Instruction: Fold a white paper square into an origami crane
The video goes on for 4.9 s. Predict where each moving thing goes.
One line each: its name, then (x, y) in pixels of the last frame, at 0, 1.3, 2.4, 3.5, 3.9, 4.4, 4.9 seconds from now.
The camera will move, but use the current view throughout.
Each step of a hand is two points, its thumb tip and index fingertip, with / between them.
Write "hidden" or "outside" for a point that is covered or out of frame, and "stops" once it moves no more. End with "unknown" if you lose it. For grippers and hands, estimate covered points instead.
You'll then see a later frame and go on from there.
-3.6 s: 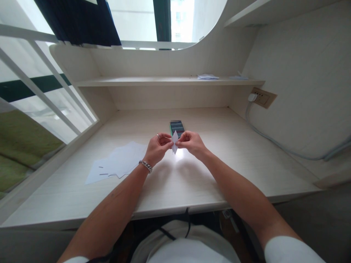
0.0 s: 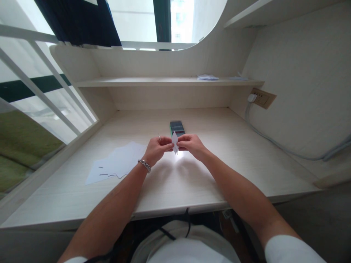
left hand: (176, 145)/(174, 143) (176, 145)/(172, 141) (177, 147)/(171, 142) (177, 143)/(170, 142) (175, 142)/(173, 144) (175, 142)/(173, 140) (173, 137)/(173, 139)

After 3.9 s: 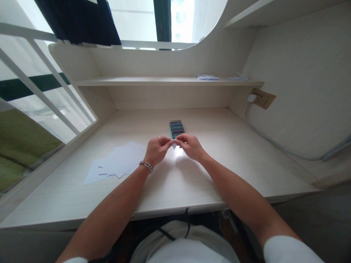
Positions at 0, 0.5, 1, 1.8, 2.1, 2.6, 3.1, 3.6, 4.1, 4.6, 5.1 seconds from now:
white origami paper crane: (174, 143) (174, 141) (173, 136) (172, 138) (173, 137) (172, 136) (172, 136) (172, 136) (172, 135) (171, 136) (172, 139)
left hand: (175, 142)/(173, 144) (175, 142)/(173, 140) (173, 137)/(173, 139) (174, 140)/(171, 138) (175, 140)/(171, 138) (174, 139)/(171, 137) (176, 141)/(170, 139) (174, 139)/(171, 137) (174, 140)/(170, 138) (173, 139)/(168, 134) (174, 139)/(171, 136)

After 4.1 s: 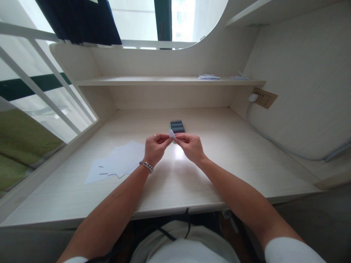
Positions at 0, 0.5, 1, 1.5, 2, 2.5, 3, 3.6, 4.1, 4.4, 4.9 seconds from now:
white origami paper crane: (172, 135) (171, 136) (173, 139) (175, 141) (174, 141) (175, 144) (176, 145) (176, 146) (175, 143) (175, 143) (174, 140)
right hand: (173, 139)/(172, 138) (172, 141)/(172, 140) (174, 140)/(173, 137) (173, 141)/(176, 142) (174, 140)/(174, 137) (175, 143)/(175, 137) (175, 144)/(178, 141) (176, 142)/(180, 140) (174, 143)/(178, 137) (174, 144)/(177, 137) (173, 143)/(174, 137)

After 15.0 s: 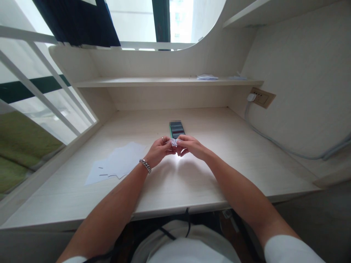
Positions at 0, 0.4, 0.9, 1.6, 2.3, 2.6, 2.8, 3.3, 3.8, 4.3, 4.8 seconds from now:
white origami paper crane: (174, 142) (175, 143) (175, 140) (174, 137) (175, 137) (176, 136) (175, 137) (176, 136) (177, 137) (175, 134) (177, 137)
left hand: (175, 142)/(172, 144) (177, 142)/(176, 148) (175, 140)/(174, 145) (172, 138)/(171, 142) (172, 137)/(169, 141) (173, 137)/(171, 141) (174, 137)/(171, 142) (169, 135)/(166, 141) (169, 134)/(170, 142) (172, 136)/(169, 141) (176, 139)/(173, 144)
right hand: (175, 143)/(178, 146) (176, 142)/(178, 146) (176, 139)/(178, 143) (180, 136)/(179, 140) (183, 131)/(182, 137) (187, 126)/(189, 139) (188, 125)/(185, 139) (181, 133)/(185, 138) (181, 134)/(186, 138) (181, 132)/(184, 135) (180, 136)/(182, 139)

